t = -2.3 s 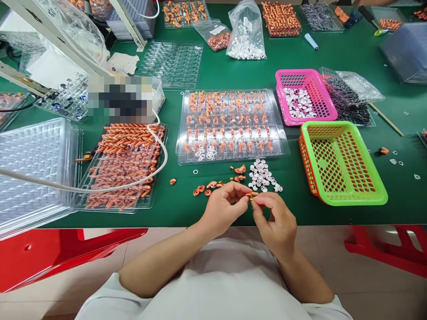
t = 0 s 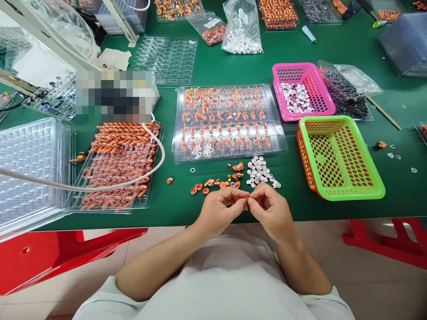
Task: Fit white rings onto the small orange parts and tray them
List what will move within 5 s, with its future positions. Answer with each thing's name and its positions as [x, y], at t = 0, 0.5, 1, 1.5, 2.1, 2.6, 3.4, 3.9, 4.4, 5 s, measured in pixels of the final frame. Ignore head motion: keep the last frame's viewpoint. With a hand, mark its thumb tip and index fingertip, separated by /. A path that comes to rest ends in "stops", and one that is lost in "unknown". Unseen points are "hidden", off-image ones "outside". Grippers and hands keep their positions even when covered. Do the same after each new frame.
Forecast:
small orange part with yellow tab: [246, 204] [245, 209] [243, 203] [243, 203] [242, 204] [243, 205] [248, 194] [250, 193] [253, 194] [249, 198]
right hand: [249, 199]/[252, 203] [248, 204]/[252, 207] [248, 199]/[249, 199] [248, 200]/[248, 201] [248, 201]/[247, 203] [247, 201]/[248, 203] [248, 203]/[249, 198] [250, 201]/[252, 199] [251, 200]/[251, 194] [252, 204]/[249, 195]

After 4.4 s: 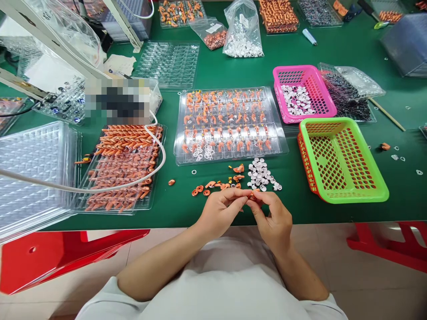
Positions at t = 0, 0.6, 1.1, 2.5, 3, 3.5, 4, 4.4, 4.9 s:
small orange part with yellow tab: [254, 196] [249, 200] [250, 203] [250, 209] [250, 208] [248, 208] [247, 202] [246, 201] [246, 196]
left hand: [249, 198]/[254, 194] [249, 204]/[248, 202] [247, 205]/[253, 206] [245, 211]/[252, 210] [244, 211]/[252, 210] [240, 209]/[250, 209] [238, 207]/[249, 205] [237, 207]/[249, 204] [239, 199]/[248, 197]
right hand: [252, 202]/[252, 196] [253, 206]/[249, 197] [252, 209]/[250, 200] [253, 214]/[253, 205] [251, 216]/[252, 206] [251, 213]/[248, 204] [248, 210]/[245, 203] [248, 208]/[244, 202] [248, 202]/[244, 197]

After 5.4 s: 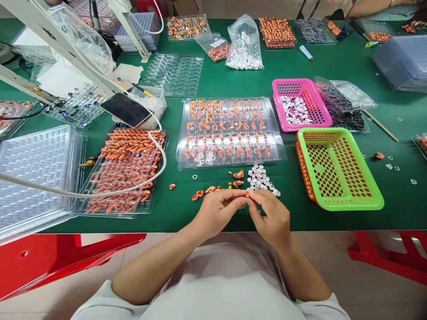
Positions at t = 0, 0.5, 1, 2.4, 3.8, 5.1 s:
small orange part with yellow tab: [248, 196] [247, 205] [248, 205] [248, 208] [249, 209] [244, 207]
left hand: [247, 200]/[251, 194] [248, 200]/[246, 198] [248, 212]/[246, 207] [246, 213]/[246, 201] [248, 213]/[248, 208] [241, 209]/[241, 207]
right hand: [251, 203]/[246, 193] [252, 207]/[244, 199] [252, 210]/[250, 205] [253, 213]/[250, 208] [256, 214]/[251, 210] [247, 214]/[242, 201]

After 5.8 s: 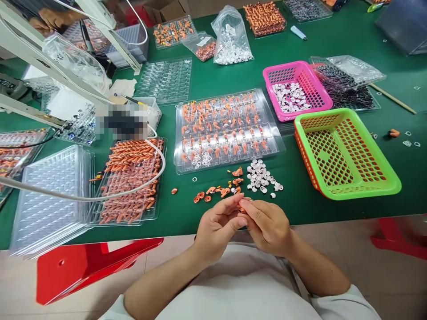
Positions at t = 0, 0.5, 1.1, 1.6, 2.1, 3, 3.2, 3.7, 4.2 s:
small orange part with yellow tab: [242, 210] [238, 210] [246, 200] [247, 205] [246, 208] [246, 208] [249, 205] [248, 215] [245, 217]
left hand: [246, 219]/[245, 197] [242, 216]/[239, 198] [245, 206]/[243, 198] [246, 202]/[244, 202] [249, 202]/[242, 206] [245, 204]/[239, 210] [248, 210]/[243, 201] [257, 226]/[252, 206] [254, 226]/[249, 207]
right hand: [247, 218]/[240, 204] [243, 218]/[236, 203] [249, 205]/[246, 191] [250, 208]/[243, 193] [250, 210]/[243, 198] [247, 213]/[241, 202] [251, 211]/[245, 201] [252, 222]/[244, 210] [249, 225]/[240, 211]

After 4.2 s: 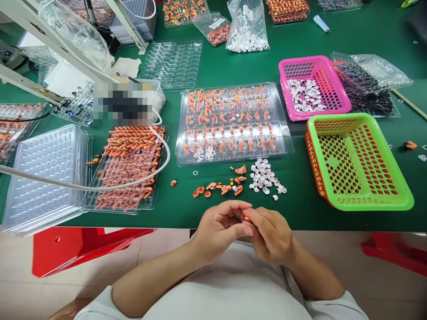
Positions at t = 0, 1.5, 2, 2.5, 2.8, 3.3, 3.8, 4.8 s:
small orange part with yellow tab: [247, 220] [125, 171] hidden hidden hidden hidden hidden hidden
small orange part with black and white end: [239, 180] [239, 180] [239, 180] [239, 180] [239, 180] [235, 184] [244, 198] [245, 207]
left hand: [255, 230]/[251, 209] [131, 167]/[138, 161] [122, 155]/[129, 155] [124, 156]/[127, 155] [204, 198]/[208, 191] [225, 197]/[230, 190] [241, 211]/[242, 198] [239, 205]/[246, 201]

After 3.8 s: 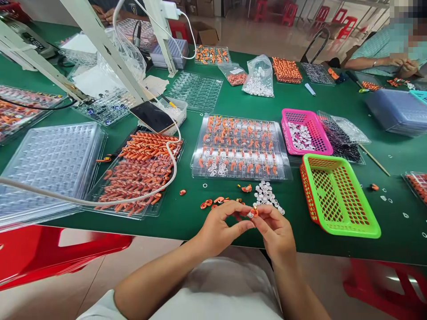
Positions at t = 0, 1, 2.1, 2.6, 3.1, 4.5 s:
small orange part with black and white end: [253, 213] [253, 222] [252, 228] [258, 220] [263, 222] [255, 216]
left hand: [253, 224]/[253, 213] [252, 218]/[256, 216] [258, 226]/[253, 226] [255, 218]/[256, 219] [258, 223]/[264, 225] [252, 215]/[258, 216]
right hand: [255, 217]/[254, 212] [259, 226]/[258, 222] [262, 235]/[255, 234] [265, 232]/[267, 224] [264, 225]/[263, 227] [259, 213]/[259, 216]

